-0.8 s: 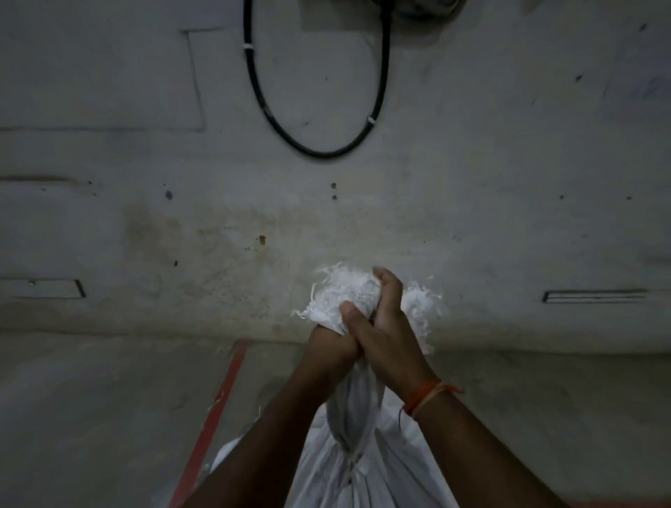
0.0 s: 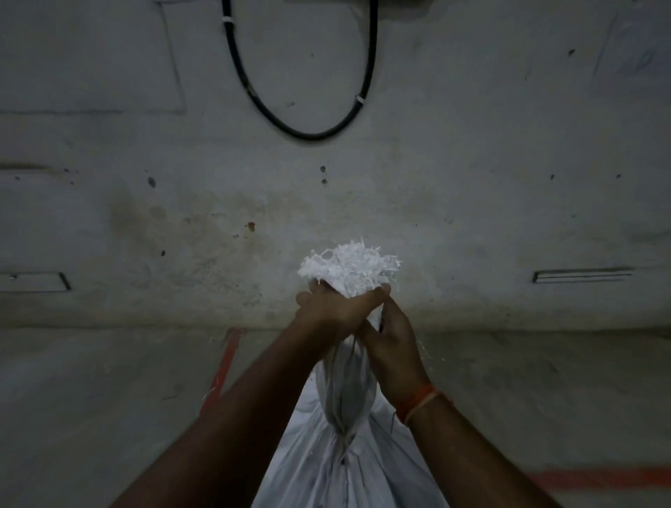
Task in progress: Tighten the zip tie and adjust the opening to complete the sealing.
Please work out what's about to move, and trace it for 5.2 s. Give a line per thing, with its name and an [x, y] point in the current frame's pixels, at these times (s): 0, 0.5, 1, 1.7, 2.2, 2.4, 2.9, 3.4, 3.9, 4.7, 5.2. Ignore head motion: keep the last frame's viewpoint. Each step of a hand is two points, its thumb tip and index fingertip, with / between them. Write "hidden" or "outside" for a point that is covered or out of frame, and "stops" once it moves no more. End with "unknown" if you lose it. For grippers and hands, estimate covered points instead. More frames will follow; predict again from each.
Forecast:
white woven sack with zip tie: [351, 429] [350, 455] [356, 443] [357, 464] [345, 472] [345, 474] [352, 488] [343, 485] [344, 491] [345, 496] [341, 476]
left hand: [395, 278]/[342, 279] [389, 380]/[333, 287] [369, 338]/[357, 335] [354, 332]/[328, 308] [355, 355]/[340, 347] [337, 340]/[326, 388] [362, 403]/[346, 364] [330, 401]/[324, 424] [334, 415]/[328, 439] outside/[333, 418] [325, 455]/[325, 430]
right hand: [346, 307]/[352, 285] [357, 286]/[371, 263] [354, 309]/[379, 257] [362, 320]/[347, 336] [359, 338]/[356, 340] [342, 435]/[344, 359] [363, 407]/[366, 412] [358, 434]/[346, 395] outside/[357, 415] outside/[364, 422] [357, 460]/[363, 417]

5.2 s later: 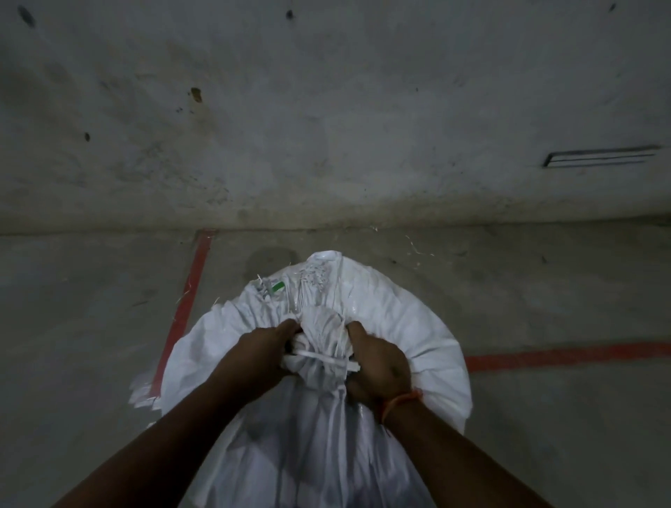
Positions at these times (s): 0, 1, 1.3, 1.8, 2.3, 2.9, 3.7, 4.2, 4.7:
white woven sack with zip tie: [320, 382] hidden hidden hidden hidden hidden outside outside outside

